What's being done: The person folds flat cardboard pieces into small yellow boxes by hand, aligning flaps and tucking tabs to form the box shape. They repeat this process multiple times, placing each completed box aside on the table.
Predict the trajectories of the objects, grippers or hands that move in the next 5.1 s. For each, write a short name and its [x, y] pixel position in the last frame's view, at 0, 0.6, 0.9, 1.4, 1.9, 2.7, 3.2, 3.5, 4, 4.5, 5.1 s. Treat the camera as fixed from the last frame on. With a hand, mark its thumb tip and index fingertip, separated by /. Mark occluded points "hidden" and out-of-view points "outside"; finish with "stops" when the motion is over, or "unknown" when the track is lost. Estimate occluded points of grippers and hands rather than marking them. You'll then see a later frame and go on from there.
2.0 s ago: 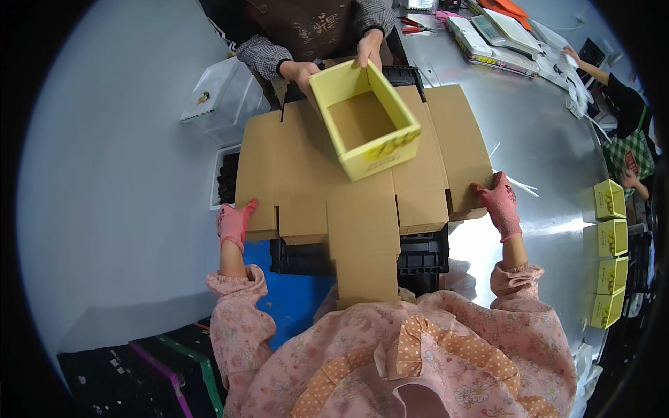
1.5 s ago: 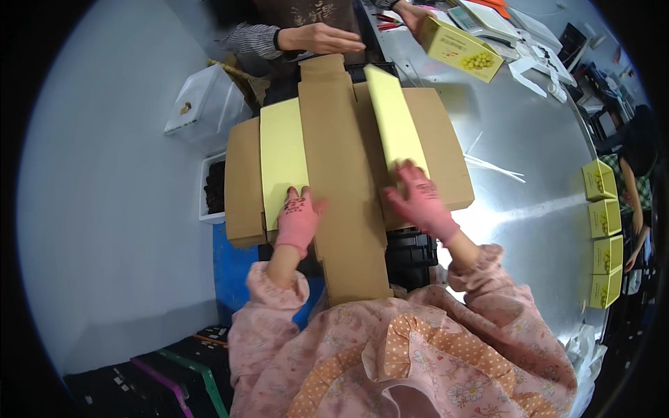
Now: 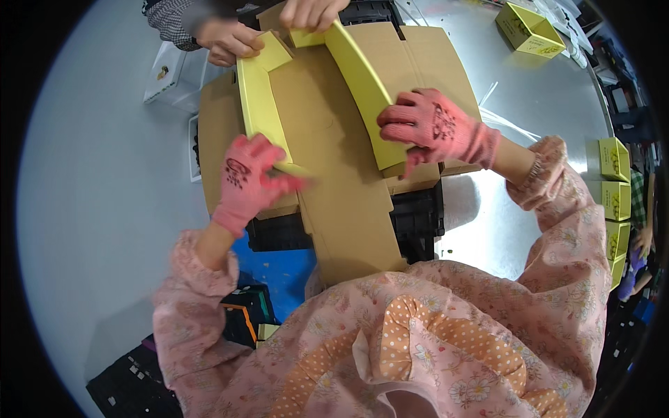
yellow folding cardboard box: [319, 120] [304, 102] [315, 104] [307, 95] [315, 101] [326, 137] [311, 122] [307, 118] [342, 123] [349, 127] [327, 98]
left hand: [288, 180]/[287, 152] [323, 159]/[301, 134] [322, 155]/[301, 136] [273, 140]/[276, 113] [326, 153]/[305, 120] [327, 197]/[365, 151] [332, 184]/[364, 160] [313, 190]/[335, 170] [253, 169]/[246, 143] [289, 183]/[287, 165] [275, 130]/[268, 114]
right hand: [401, 170]/[382, 137] [353, 132]/[339, 89] [402, 244]/[371, 222] [352, 106]/[356, 65] [371, 136]/[335, 109] [370, 160]/[374, 107] [395, 133]/[385, 92] [379, 90]/[385, 74] [334, 198]/[318, 165] [329, 180]/[318, 179] [329, 172]/[317, 153]

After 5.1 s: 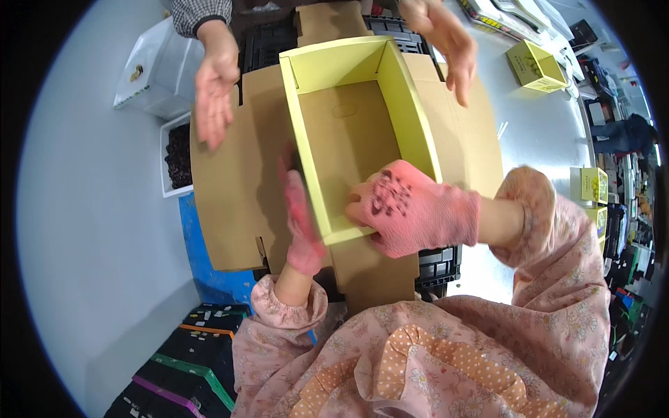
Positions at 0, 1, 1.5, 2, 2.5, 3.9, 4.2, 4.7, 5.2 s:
yellow folding cardboard box: [355, 136] [554, 113] stops
yellow folding cardboard box: hidden [374, 170] [361, 167] [373, 175] [397, 199] [376, 143] [372, 145] [376, 132] [365, 164]
left hand: [307, 179]/[293, 154] [228, 209]/[194, 200] [291, 205]/[247, 205] [307, 210]/[277, 188] [349, 295]/[369, 239] [400, 196]/[362, 174] [298, 195]/[321, 154] [394, 201]/[367, 162] [406, 262]/[400, 228]
right hand: [378, 237]/[365, 216] [485, 179]/[502, 165] [454, 187]/[473, 167] [448, 185]/[462, 162] [455, 217]/[444, 196] [434, 247]/[435, 225] [424, 164]/[430, 122] [419, 197]/[406, 150] [412, 239]/[403, 225]

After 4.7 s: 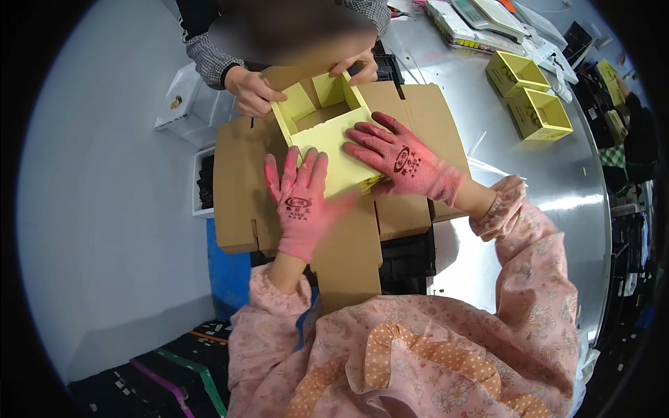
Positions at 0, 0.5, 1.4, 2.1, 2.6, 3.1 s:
yellow folding cardboard box: [327, 136] [325, 162] [329, 177] [319, 162] [335, 189] [337, 183]
left hand: [349, 189]/[321, 157] [360, 241]/[362, 217] [368, 251]/[378, 223] [343, 236]/[339, 195] [313, 237]/[317, 225] [310, 229]/[318, 217]
right hand: [375, 189]/[349, 145] [369, 223]/[357, 208] [425, 203]/[412, 161] [376, 240]/[351, 194] [370, 263]/[336, 246] [365, 255]/[334, 238]

